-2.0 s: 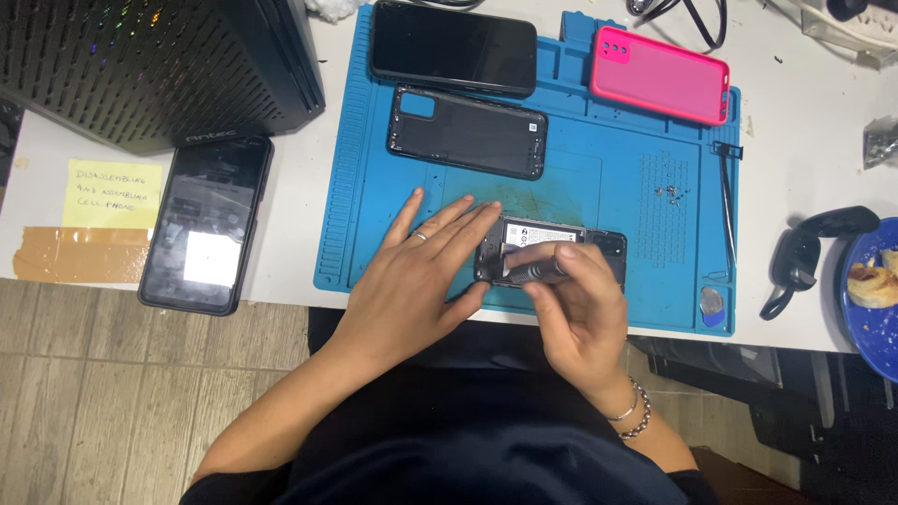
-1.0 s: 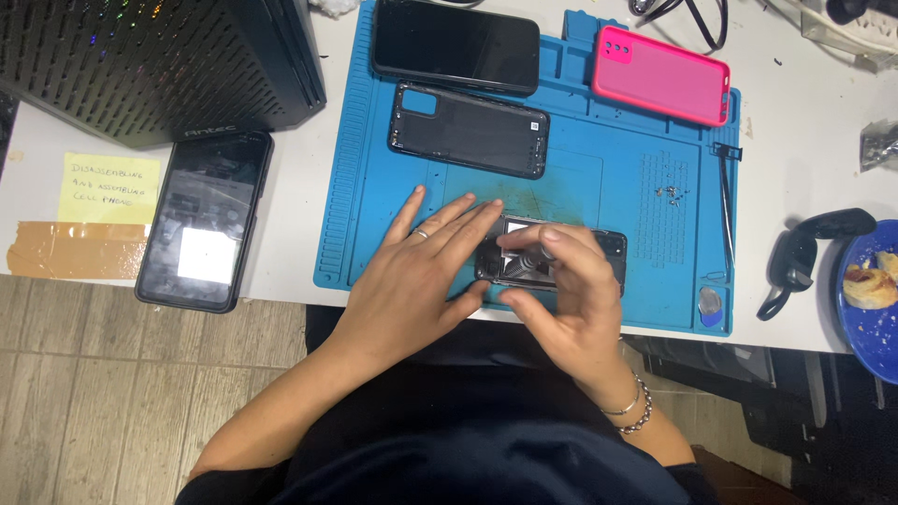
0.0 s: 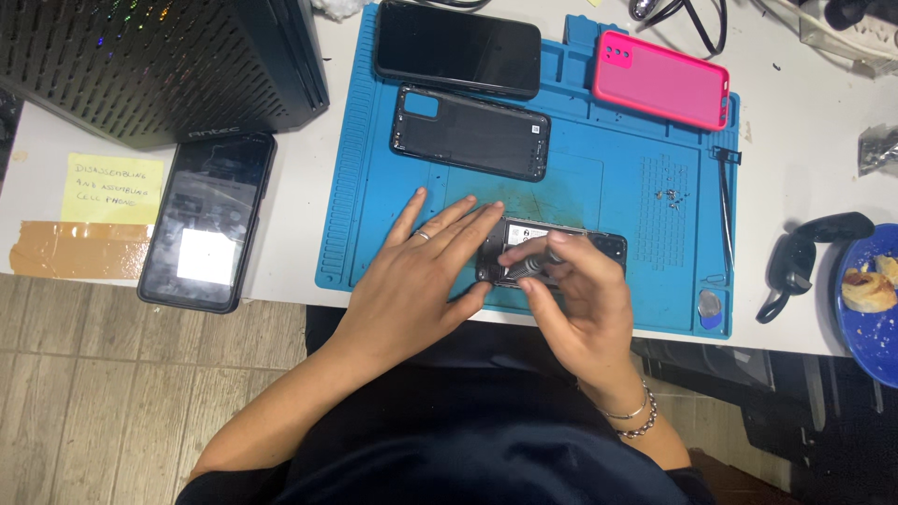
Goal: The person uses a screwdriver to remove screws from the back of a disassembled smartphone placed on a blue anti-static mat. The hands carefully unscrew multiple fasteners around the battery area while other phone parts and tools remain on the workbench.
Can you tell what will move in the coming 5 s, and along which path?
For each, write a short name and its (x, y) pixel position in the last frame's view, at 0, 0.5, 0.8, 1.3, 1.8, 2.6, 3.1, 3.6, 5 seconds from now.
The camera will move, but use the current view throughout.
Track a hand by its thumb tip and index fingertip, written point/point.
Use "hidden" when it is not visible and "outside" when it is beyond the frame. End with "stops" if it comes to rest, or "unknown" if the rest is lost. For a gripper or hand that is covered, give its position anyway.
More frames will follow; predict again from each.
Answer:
dark gray precision screwdriver: (535, 265) (541, 352) (519, 352) (508, 351) (499, 350) (547, 349) (553, 265) stops
right hand: (524, 282)/(550, 242) (521, 345)/(534, 347) (508, 347)/(514, 355) (506, 359)/(505, 367) (495, 359)/(494, 367) (539, 353)/(554, 348) (538, 281)/(601, 244) (538, 275)/(593, 238) (545, 276)/(592, 241)

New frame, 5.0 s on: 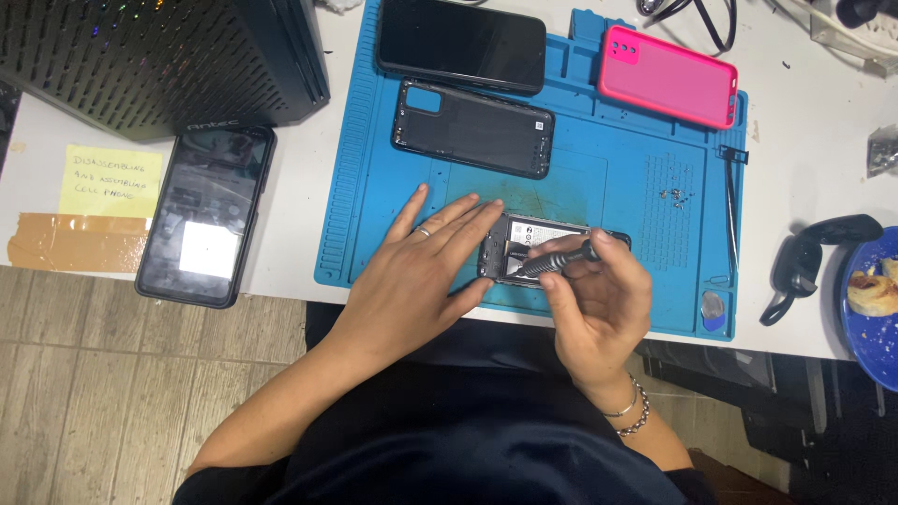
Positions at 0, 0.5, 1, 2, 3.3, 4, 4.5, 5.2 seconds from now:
dark gray precision screwdriver: (551, 262) (547, 262) (539, 266) (531, 263) (544, 241) (536, 256) (539, 258) (536, 264)
right hand: (547, 275)/(595, 240) (546, 278)/(587, 242) (540, 282)/(574, 245) (531, 278)/(560, 237) (533, 264)/(579, 203) (517, 278)/(567, 231) (534, 274)/(573, 231) (541, 276)/(573, 241)

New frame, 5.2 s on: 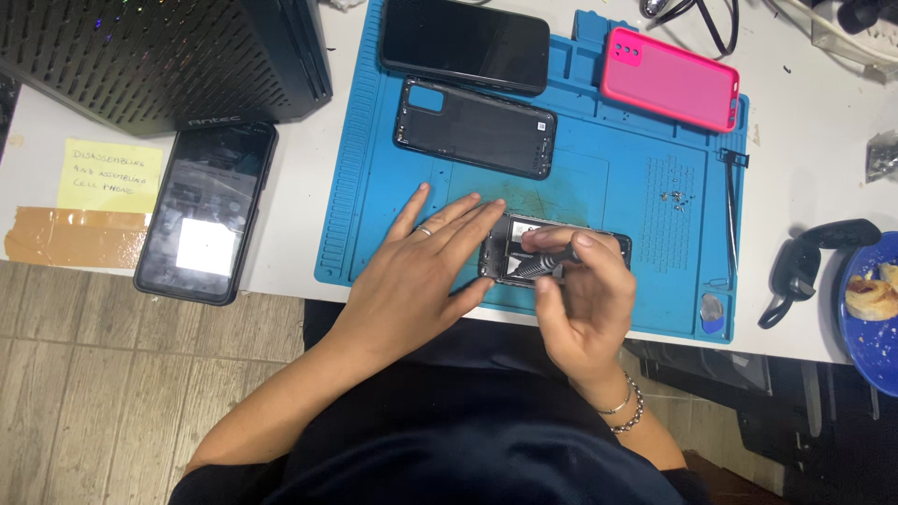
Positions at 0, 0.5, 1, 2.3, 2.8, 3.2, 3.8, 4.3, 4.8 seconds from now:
right hand: (545, 276)/(578, 241) (552, 271)/(581, 241) (529, 274)/(576, 245) (523, 287)/(576, 247) (539, 276)/(577, 241) (549, 274)/(581, 245) (538, 275)/(583, 244) (537, 275)/(579, 241) (545, 270)/(581, 231)

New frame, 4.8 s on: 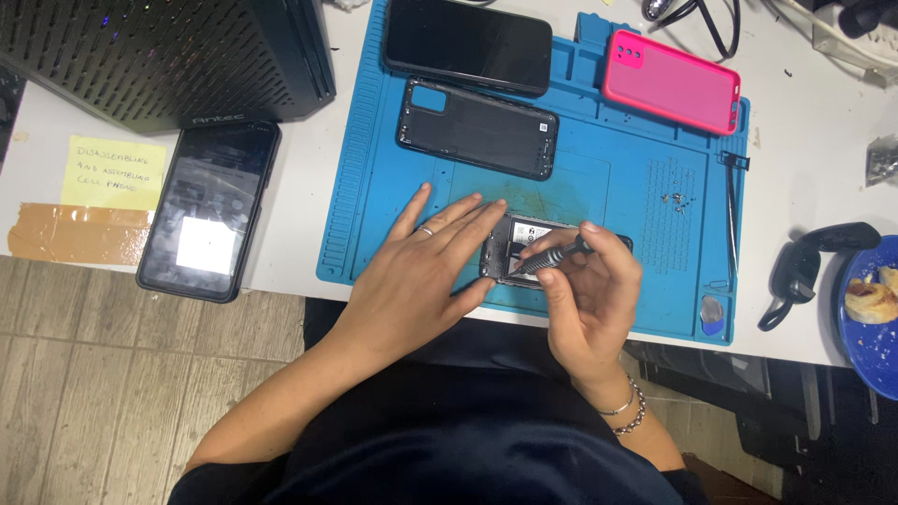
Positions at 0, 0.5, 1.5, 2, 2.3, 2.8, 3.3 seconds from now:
dark gray precision screwdriver: (550, 257) (553, 252) (530, 223) (539, 232) (534, 236) (519, 247) (514, 250)
right hand: (547, 270)/(583, 231) (549, 269)/(593, 226) (522, 230)/(555, 169) (535, 250)/(577, 192) (529, 248)/(568, 196) (512, 260)/(545, 216) (517, 263)/(534, 227)

